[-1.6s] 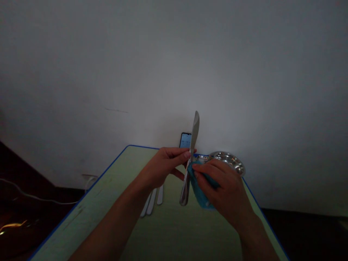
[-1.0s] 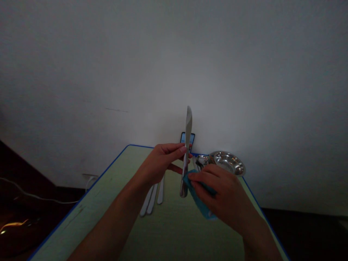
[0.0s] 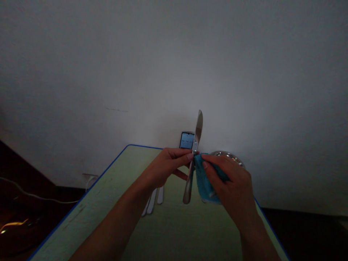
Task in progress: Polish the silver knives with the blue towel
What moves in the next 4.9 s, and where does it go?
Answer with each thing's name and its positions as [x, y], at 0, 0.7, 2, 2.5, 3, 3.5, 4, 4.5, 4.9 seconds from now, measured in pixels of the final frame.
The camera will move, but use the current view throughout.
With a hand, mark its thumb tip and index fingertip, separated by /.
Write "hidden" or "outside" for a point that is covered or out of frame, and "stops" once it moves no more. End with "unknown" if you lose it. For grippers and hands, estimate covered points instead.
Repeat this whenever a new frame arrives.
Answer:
silver table knife: [194, 157] [194, 159] [188, 152] [186, 148] [187, 148] [196, 151] [198, 150] [196, 149] [193, 145]
blue towel: [207, 179] [205, 181] [202, 198] [203, 203] [207, 186] [208, 187] [207, 189] [207, 192] [207, 196]
left hand: [195, 157]/[200, 155] [196, 157]/[200, 161] [191, 151]/[192, 150] [189, 149]/[190, 146] [190, 151]/[190, 149] [195, 162]/[198, 157] [196, 164]/[200, 161] [196, 162]/[199, 157] [193, 155]/[196, 151]
right hand: [206, 165]/[201, 158] [203, 166]/[197, 161] [193, 184]/[187, 182] [192, 189]/[187, 190] [202, 169]/[197, 163] [205, 163]/[200, 158] [202, 167]/[196, 161] [199, 168]/[193, 164] [197, 172]/[190, 169]

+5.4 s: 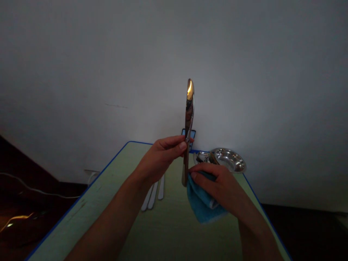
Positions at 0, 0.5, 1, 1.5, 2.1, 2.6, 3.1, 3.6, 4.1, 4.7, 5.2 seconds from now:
silver table knife: [188, 136] [187, 136] [194, 146] [197, 144] [194, 139] [194, 139] [191, 138] [193, 152] [194, 152] [204, 160] [207, 162]
blue towel: [206, 198] [205, 201] [206, 187] [205, 188] [204, 193] [202, 196] [202, 202] [209, 166] [211, 158] [205, 158] [206, 164]
left hand: [190, 145]/[192, 142] [189, 145]/[192, 142] [193, 158]/[198, 155] [195, 160]/[198, 160] [193, 153]/[197, 153] [193, 151]/[197, 150] [192, 148]/[195, 145] [195, 155]/[199, 155] [195, 156]/[199, 155] [208, 166]/[212, 168] [200, 169]/[206, 174]
right hand: [194, 174]/[185, 174] [193, 176]/[184, 177] [203, 160]/[197, 153] [201, 163]/[195, 156] [196, 167]/[187, 163] [192, 171]/[183, 170] [190, 176]/[182, 177] [212, 149]/[211, 144] [224, 146]/[226, 143] [210, 152]/[210, 146] [206, 155]/[203, 153]

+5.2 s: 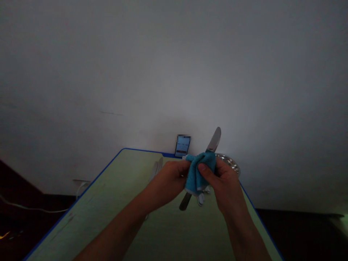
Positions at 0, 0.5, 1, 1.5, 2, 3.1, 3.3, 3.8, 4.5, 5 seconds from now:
silver table knife: [200, 170] [199, 174] [199, 181] [197, 186] [193, 190] [185, 182] [184, 171] [182, 154] [189, 155] [194, 159]
blue towel: [199, 172] [200, 172] [201, 171] [203, 170] [205, 169] [217, 159] [216, 158] [204, 165] [189, 175] [187, 178]
left hand: [194, 177]/[200, 181] [193, 181]/[196, 186] [190, 191]/[195, 195] [195, 196]/[197, 202] [190, 199]/[192, 206] [181, 191]/[181, 194] [181, 181]/[182, 182] [185, 166]/[186, 165] [189, 167]/[194, 162] [190, 167]/[195, 160]
right hand: [199, 164]/[197, 161] [200, 164]/[198, 161] [203, 162]/[201, 161] [206, 161]/[204, 160] [209, 160]/[206, 160] [229, 154]/[222, 153] [227, 153]/[220, 152] [215, 157]/[205, 153] [197, 164]/[189, 157] [192, 165]/[184, 169]

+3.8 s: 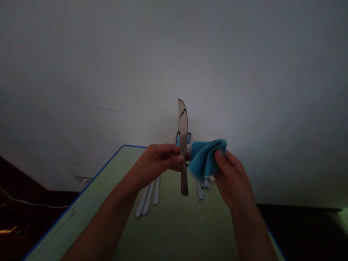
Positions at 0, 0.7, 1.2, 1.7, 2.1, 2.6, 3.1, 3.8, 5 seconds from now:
silver table knife: [183, 148] [191, 148] [196, 153] [196, 158] [187, 160] [186, 161] [178, 155] [181, 152] [172, 145]
blue towel: [206, 158] [191, 169] [188, 172] [191, 173] [184, 182] [183, 182] [178, 185] [181, 182] [178, 185]
left hand: [187, 160]/[188, 158] [191, 161]/[196, 156] [191, 160]/[196, 154] [189, 165]/[199, 164] [185, 152]/[179, 164] [183, 150]/[180, 161] [175, 143]/[176, 152] [176, 144]/[179, 151] [168, 139]/[168, 141]
right hand: [217, 150]/[207, 147] [199, 158]/[190, 151] [194, 158]/[186, 163] [195, 157]/[186, 162] [184, 164]/[182, 172] [185, 164]/[183, 173] [179, 169]/[178, 179] [182, 165]/[182, 177] [180, 170]/[181, 180]

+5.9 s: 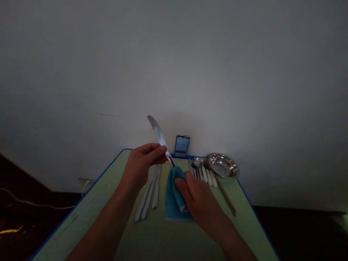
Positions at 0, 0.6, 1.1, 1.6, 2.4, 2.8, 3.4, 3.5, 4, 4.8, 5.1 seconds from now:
silver table knife: [169, 157] [175, 162] [190, 172] [198, 177] [195, 181] [195, 181] [195, 181] [195, 182] stops
blue towel: [177, 194] [181, 207] [198, 192] [222, 176] [228, 173] stops
left hand: [167, 148]/[165, 150] [171, 151]/[169, 152] [183, 160]/[179, 162] [191, 164]/[188, 165] [191, 172]/[190, 168] [192, 169]/[191, 169] [193, 171]/[191, 171] [193, 172]/[191, 171] [194, 173]/[192, 173] [196, 170]/[194, 169] [198, 166]/[195, 165]
right hand: [177, 179]/[181, 189] [178, 192]/[184, 199] [196, 178]/[200, 188] [226, 161]/[228, 177] [234, 158]/[234, 174] stops

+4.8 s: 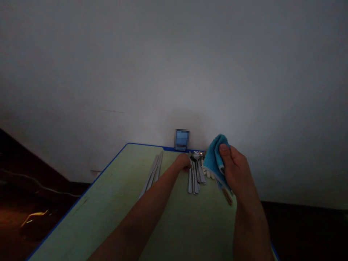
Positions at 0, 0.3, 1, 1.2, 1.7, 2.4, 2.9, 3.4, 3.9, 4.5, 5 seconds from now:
blue towel: [216, 159] [216, 159] [214, 160] [213, 159] [209, 160] [205, 160] [204, 162] [203, 162] [202, 162] stops
silver table knife: [151, 174] [151, 174] [151, 174] [151, 174] [151, 174] [151, 174] [140, 182] [139, 182] [138, 181] [138, 178] [143, 171]
left hand: [194, 161]/[192, 161] [196, 158]/[193, 157] [190, 166]/[188, 165] [188, 166]/[185, 165] [176, 163]/[174, 163] [151, 171]/[147, 173] [148, 178]/[143, 180] [145, 177]/[142, 176] [146, 178]/[140, 181] [148, 175]/[142, 180] [155, 168]/[149, 173]
right hand: [221, 145]/[222, 161] [221, 145]/[222, 161] [218, 146]/[219, 161] [217, 145]/[219, 161] [214, 146]/[216, 162] [208, 148]/[212, 163] [207, 148]/[211, 164] [206, 148]/[211, 164] [205, 149]/[209, 165] [205, 150]/[209, 165] [203, 151]/[207, 165]

